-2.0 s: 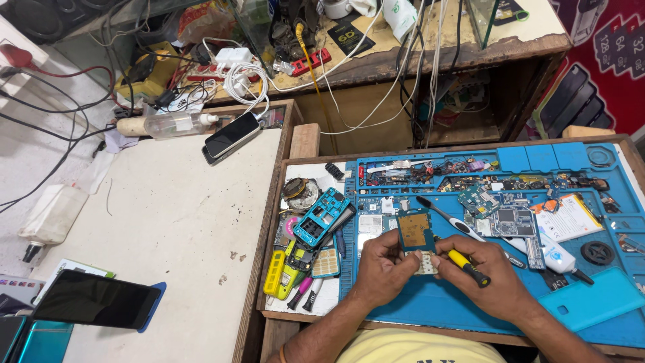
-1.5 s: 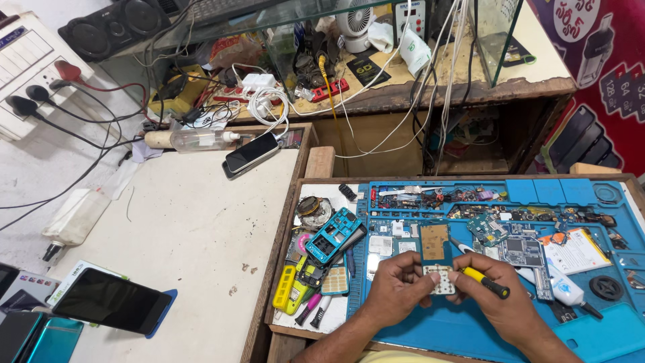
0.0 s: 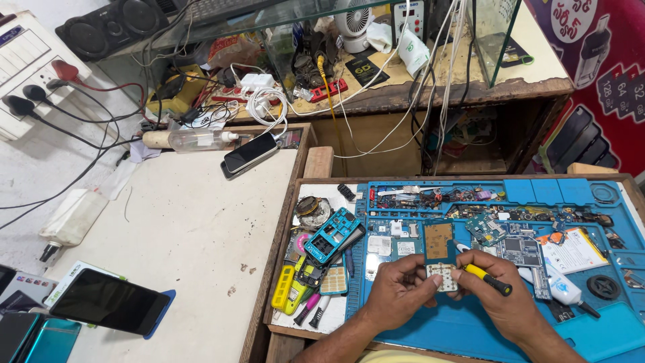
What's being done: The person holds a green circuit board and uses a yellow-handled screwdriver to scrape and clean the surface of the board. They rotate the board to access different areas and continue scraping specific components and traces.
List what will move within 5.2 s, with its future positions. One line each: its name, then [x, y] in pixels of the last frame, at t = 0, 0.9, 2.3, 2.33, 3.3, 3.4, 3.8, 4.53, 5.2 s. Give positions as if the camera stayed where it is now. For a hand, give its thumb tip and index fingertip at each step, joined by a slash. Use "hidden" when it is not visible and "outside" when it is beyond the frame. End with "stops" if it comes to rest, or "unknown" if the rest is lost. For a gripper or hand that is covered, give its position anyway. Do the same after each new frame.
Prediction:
left hand: [437, 279]/[441, 264] [436, 279]/[440, 265] [422, 267]/[422, 267] [422, 268]/[422, 267] [421, 269]/[421, 269] [422, 270]/[421, 270] [422, 269]/[422, 268] [422, 270]/[422, 269] [426, 274]/[426, 273]

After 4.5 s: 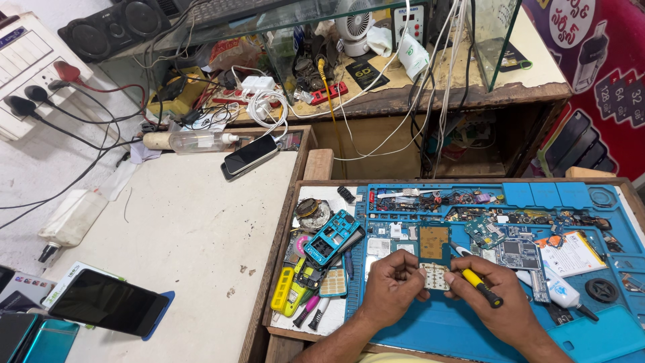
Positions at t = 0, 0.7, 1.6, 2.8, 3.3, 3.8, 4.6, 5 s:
green phone circuit board: [435, 258] [437, 259] [436, 253] [439, 255] [439, 255] [440, 253] [446, 246] [448, 251]
yellow-handled screwdriver: [479, 283] [480, 281] [479, 278] [481, 280] [481, 280] [482, 278] [490, 271] [492, 273]
left hand: [421, 272]/[421, 272] [425, 276]/[425, 275] [430, 275]/[427, 266] [432, 278]/[432, 267] [432, 279]/[431, 267] [434, 279]/[434, 265] [441, 293]/[425, 242] [446, 299]/[419, 237]
right hand: [450, 280]/[444, 269] [454, 278]/[449, 270] [455, 277]/[448, 264] [456, 278]/[448, 267] [456, 277]/[450, 266] [458, 275]/[452, 263] [465, 267]/[459, 257] [466, 270]/[460, 260]

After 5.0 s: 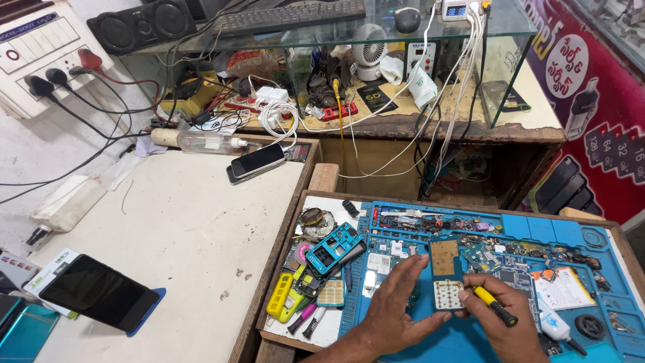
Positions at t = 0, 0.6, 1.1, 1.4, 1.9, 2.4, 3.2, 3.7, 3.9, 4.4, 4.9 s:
green phone circuit board: [447, 274] [454, 273] [452, 277] [449, 274] [447, 274] [443, 278] [436, 282] [437, 281] [439, 277] [445, 275] [446, 280]
yellow-handled screwdriver: [490, 300] [491, 301] [491, 302] [486, 302] [485, 301] [481, 308] [473, 312] [474, 311] [476, 308] [487, 303] [486, 307]
left hand: [445, 321]/[425, 256] [443, 315]/[434, 274] [447, 321]/[427, 273] [444, 317]/[440, 280] [441, 312]/[435, 274] [429, 294]/[426, 262] [423, 292]/[424, 279] [424, 293]/[424, 276] [427, 294]/[426, 271] [449, 325]/[424, 252] [444, 320]/[423, 252]
right hand: [465, 295]/[459, 285] [462, 293]/[459, 293] [461, 293]/[456, 296] [458, 296]/[454, 293] [461, 296]/[452, 295] [457, 305]/[451, 295] [448, 309]/[443, 296] [448, 307]/[445, 296] [453, 305]/[448, 293] [462, 298]/[457, 284] [458, 298]/[454, 297]

